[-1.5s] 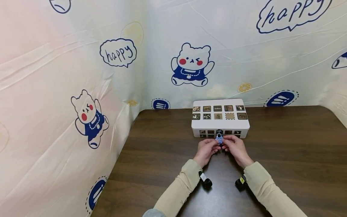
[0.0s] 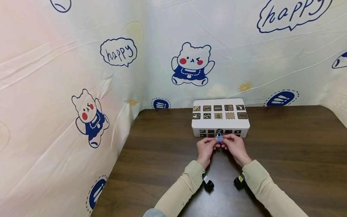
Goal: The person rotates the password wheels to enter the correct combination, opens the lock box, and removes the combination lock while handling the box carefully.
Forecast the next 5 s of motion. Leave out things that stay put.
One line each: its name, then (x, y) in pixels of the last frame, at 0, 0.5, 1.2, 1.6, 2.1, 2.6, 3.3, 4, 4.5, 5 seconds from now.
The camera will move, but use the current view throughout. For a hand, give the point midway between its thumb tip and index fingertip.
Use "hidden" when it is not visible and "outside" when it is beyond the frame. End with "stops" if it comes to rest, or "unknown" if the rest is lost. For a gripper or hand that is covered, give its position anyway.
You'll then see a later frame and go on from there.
small blue combination padlock: (220, 139) (220, 138) (219, 138) (218, 137) (218, 135) (219, 135) (220, 137) (226, 142) (236, 145) (250, 150)
left hand: (213, 140) (213, 139) (213, 139) (211, 136) (211, 134) (212, 134) (212, 136) (220, 142) (230, 147) (244, 153)
right hand: (218, 138) (218, 139) (217, 139) (214, 139) (213, 139) (214, 138) (216, 141) (223, 144) (233, 147) (248, 151)

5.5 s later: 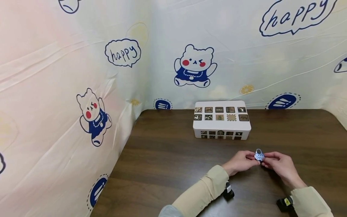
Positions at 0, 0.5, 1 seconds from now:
small blue combination padlock: (259, 156) (265, 159) (267, 160)
left hand: (254, 160) (260, 162) (263, 164)
right hand: (258, 158) (262, 161) (265, 163)

